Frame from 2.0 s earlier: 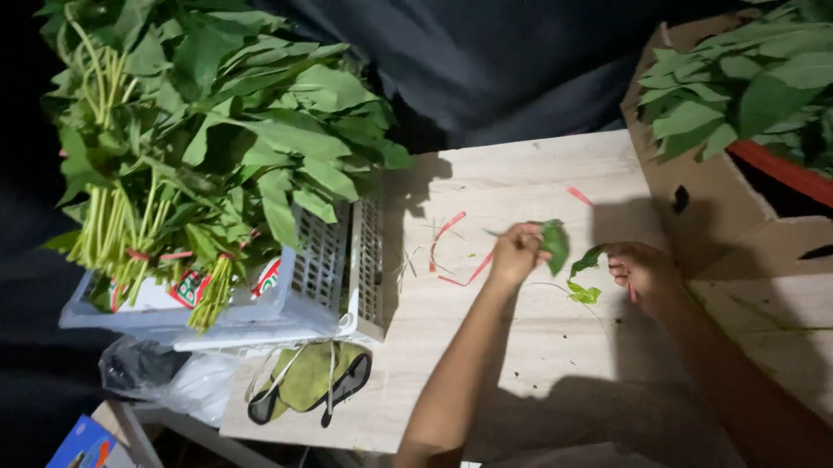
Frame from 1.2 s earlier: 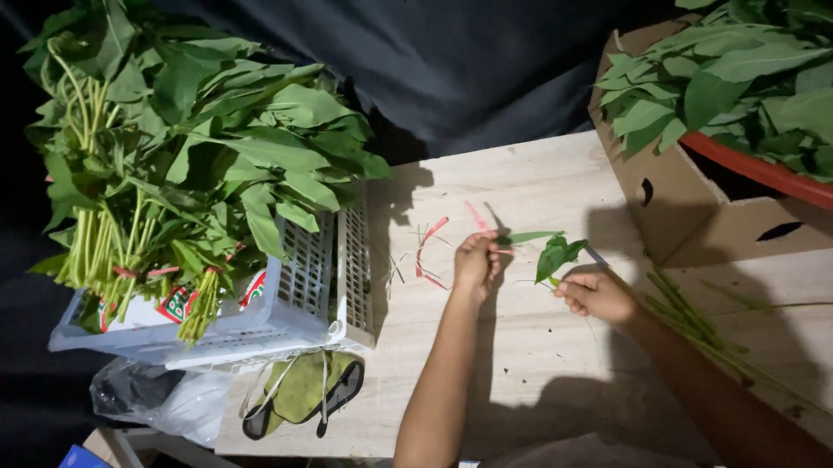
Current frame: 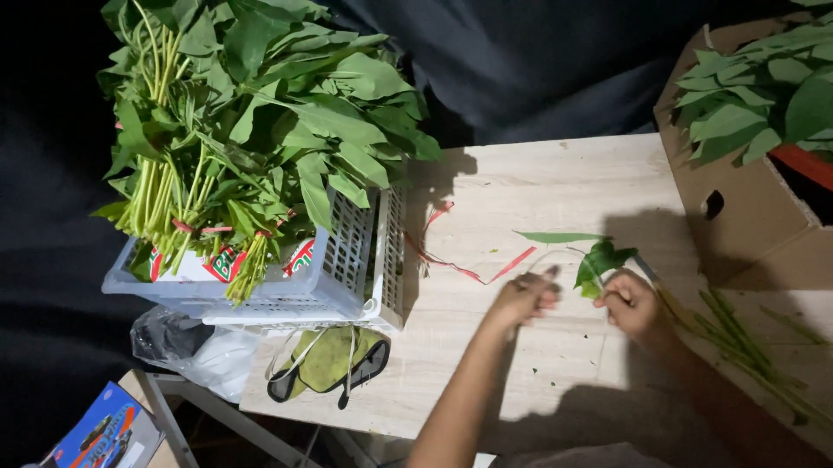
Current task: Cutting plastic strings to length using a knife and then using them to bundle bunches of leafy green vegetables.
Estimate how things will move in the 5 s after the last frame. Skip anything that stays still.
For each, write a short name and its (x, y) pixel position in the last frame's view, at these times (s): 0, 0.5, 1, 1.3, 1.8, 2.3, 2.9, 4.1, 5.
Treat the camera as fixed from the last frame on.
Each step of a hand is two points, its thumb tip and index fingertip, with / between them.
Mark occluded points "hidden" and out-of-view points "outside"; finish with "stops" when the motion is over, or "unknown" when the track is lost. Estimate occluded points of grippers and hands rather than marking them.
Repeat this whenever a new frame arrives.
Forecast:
yellow-handled knife: (657, 285) (657, 285) (643, 274) (635, 268) (616, 259) (592, 242) (588, 232) (581, 246) (627, 224)
white plastic string: (553, 255) (518, 227) (527, 216) (548, 222) (558, 236) (573, 238) (569, 243) (562, 266) (574, 242)
left hand: (550, 273)/(542, 282) (501, 208)/(512, 204) (532, 214)/(544, 217) (550, 223)/(561, 231) (558, 240)/(567, 250) (558, 250)/(566, 254) (559, 242)/(567, 260) (562, 255)/(566, 270) (555, 222)/(564, 241)
right hand: (605, 296)/(600, 298) (609, 298)/(607, 284) (662, 266)/(667, 266) (624, 247)/(607, 225) (609, 243)/(579, 238) (590, 242)/(586, 268) (600, 243)/(582, 215) (586, 260)/(573, 237) (592, 228)/(589, 239)

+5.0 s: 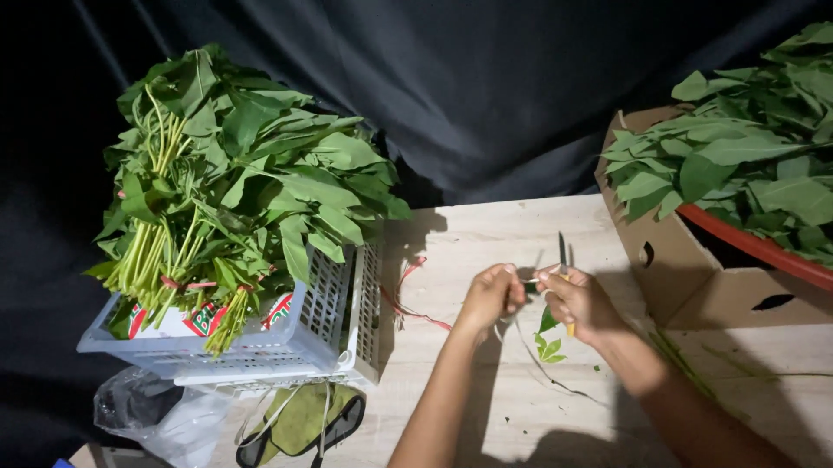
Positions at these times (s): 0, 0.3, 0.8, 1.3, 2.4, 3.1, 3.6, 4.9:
yellow-handled knife: (564, 266) (569, 272) (562, 268) (591, 275) (533, 280) (528, 288) (526, 288) (568, 282)
white plastic string: (527, 286) (525, 309) (518, 298) (489, 298) (514, 282) (517, 306) (530, 297) (549, 292)
left hand: (510, 269)/(519, 286) (437, 274)/(437, 280) (507, 286)/(514, 285) (494, 279)/(503, 283) (509, 288)/(509, 282) (528, 303)/(529, 313) (528, 303)/(532, 321) (422, 293)/(429, 301)
right hand: (542, 273)/(540, 282) (545, 274)/(544, 281) (539, 271)/(538, 278) (599, 256)/(564, 258) (544, 293)/(525, 267) (541, 302)/(517, 274) (540, 302)/(530, 275) (547, 290)/(548, 300)

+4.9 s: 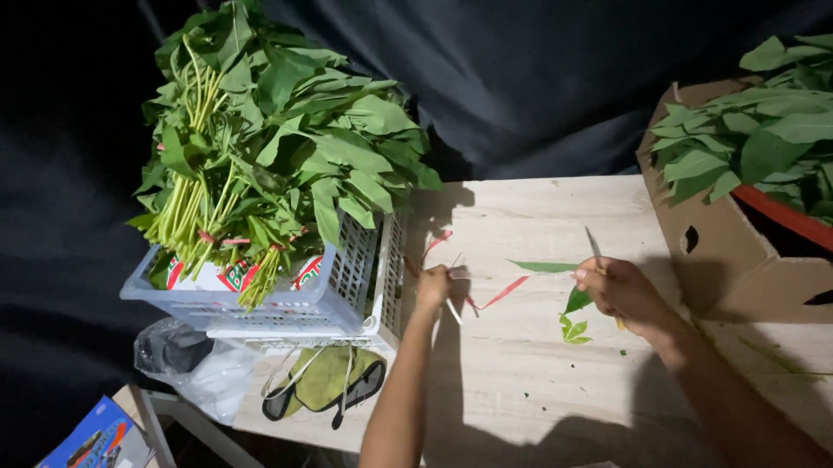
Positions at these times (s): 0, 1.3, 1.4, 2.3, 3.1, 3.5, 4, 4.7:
yellow-handled knife: (600, 266) (596, 286) (579, 297) (558, 280) (558, 283) (559, 288) (616, 332) (532, 299)
white plastic string: (578, 276) (523, 269) (530, 269) (545, 285) (554, 300) (548, 306) hidden hidden
broad dark green leaf: (578, 299) (578, 299) (578, 299) (578, 299) (578, 299) (578, 299) (578, 299) (581, 275)
left hand: (444, 269)/(451, 278) (527, 271)/(530, 270) (532, 273)/(533, 273) (542, 284)/(544, 290) (548, 298)/(556, 302) (536, 303)/(548, 305) (452, 278)/(422, 245) (526, 322)/(534, 326)
right hand: (576, 274)/(576, 284) (591, 261)/(567, 252) (568, 282)/(553, 261) (572, 293)/(551, 267) (567, 295)/(553, 270) (570, 306)/(552, 280) (595, 298)/(594, 294) (563, 280)/(576, 255)

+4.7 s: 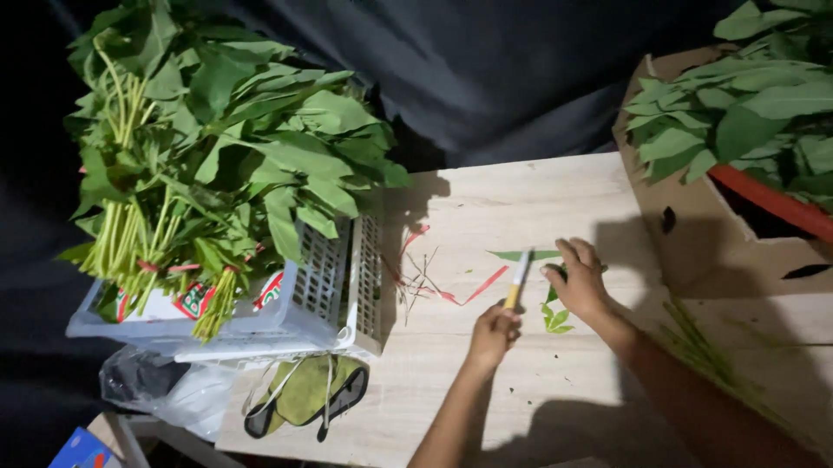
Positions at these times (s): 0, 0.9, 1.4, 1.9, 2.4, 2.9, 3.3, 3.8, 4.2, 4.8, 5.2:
yellow-handled knife: (515, 289) (498, 303) (514, 313) (434, 362) (363, 401) (519, 355) (492, 353) (485, 349) (512, 368) stops
long white plastic string: (288, 374) (288, 374) (288, 374) (288, 374) (288, 374) (288, 374) (296, 371) (434, 364) (480, 299) (492, 282) (542, 261)
long narrow green leaf: (527, 255) (552, 307) (667, 290) (676, 308) (657, 306) stops
broad dark green leaf: (557, 282) (613, 326) (659, 325) (699, 325) (713, 356) (713, 356) (713, 356) (713, 356) (713, 356) (713, 356) hidden
small light green leaf sprig: (556, 320) (566, 368) (654, 335) (686, 338) (676, 341) stops
left hand: (511, 312)/(518, 315) (496, 325)/(504, 333) (509, 335)/(508, 334) (415, 394)/(421, 377) (364, 430)/(354, 420) (477, 397)/(479, 387) (360, 367)/(360, 377) (525, 386)/(525, 394) (450, 310)/(482, 305) (386, 228)/(389, 212) (559, 260)/(559, 254)
right hand: (545, 267)/(557, 239) (564, 372)/(560, 345) (676, 328)/(679, 329) (682, 355)/(682, 337) (650, 372)/(643, 354) (510, 347)/(499, 356) (503, 369)/(486, 350) (500, 348)/(507, 364) (527, 335)/(515, 338) (597, 339)/(598, 347) (569, 258)/(560, 239)

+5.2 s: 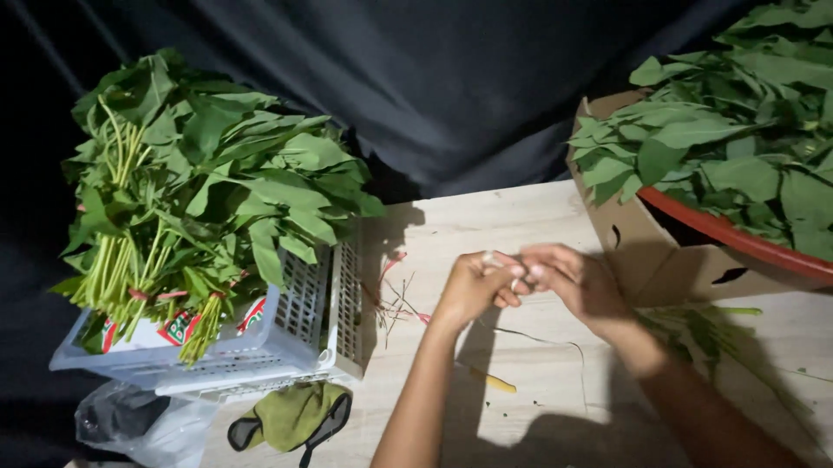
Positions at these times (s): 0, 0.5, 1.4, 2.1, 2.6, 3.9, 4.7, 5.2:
long white plastic string: (505, 270) (526, 271) (540, 264) (563, 271) (577, 248) (578, 272) (564, 278) (549, 272)
left hand: (520, 269)/(521, 265) (545, 273)/(535, 285) (533, 271)/(540, 262) (553, 274)/(563, 273) (567, 250)/(577, 243) (573, 258)/(572, 252) (559, 254)/(564, 250) (561, 253)/(562, 252)
right hand: (528, 266)/(520, 251) (522, 266)/(518, 248) (556, 239)/(550, 234) (563, 246)/(552, 250) (578, 245)/(579, 232) (579, 243)/(574, 239) (568, 248)/(564, 244) (560, 250)/(556, 245)

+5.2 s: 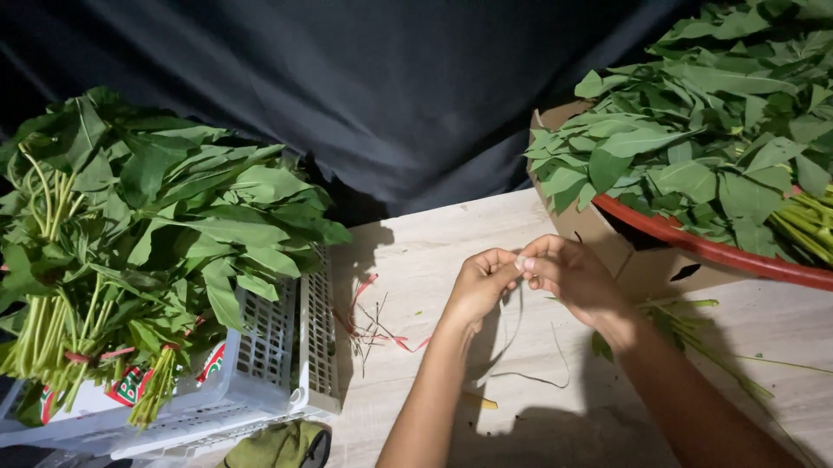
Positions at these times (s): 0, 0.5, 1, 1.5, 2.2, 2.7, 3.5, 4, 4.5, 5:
long white plastic string: (515, 286) (520, 278) (514, 287) (529, 299) (511, 288) (524, 276) (524, 260) (448, 254) (476, 280) (481, 281)
left hand: (525, 267)/(526, 266) (522, 263)/(522, 262) (524, 267)/(524, 256) (518, 267)/(520, 262) (519, 266)/(518, 258) (516, 272)/(517, 272) (462, 297)/(459, 313) (396, 238)/(399, 248) (442, 219)/(454, 230) (460, 268)/(466, 236)
right hand: (524, 264)/(520, 259) (526, 252)/(529, 254) (529, 267)/(524, 266) (528, 266)/(524, 265) (532, 263)/(528, 267) (531, 259)/(526, 266) (656, 207)/(664, 188) (612, 242)/(597, 249) (487, 289)/(482, 282) (496, 297)/(491, 297)

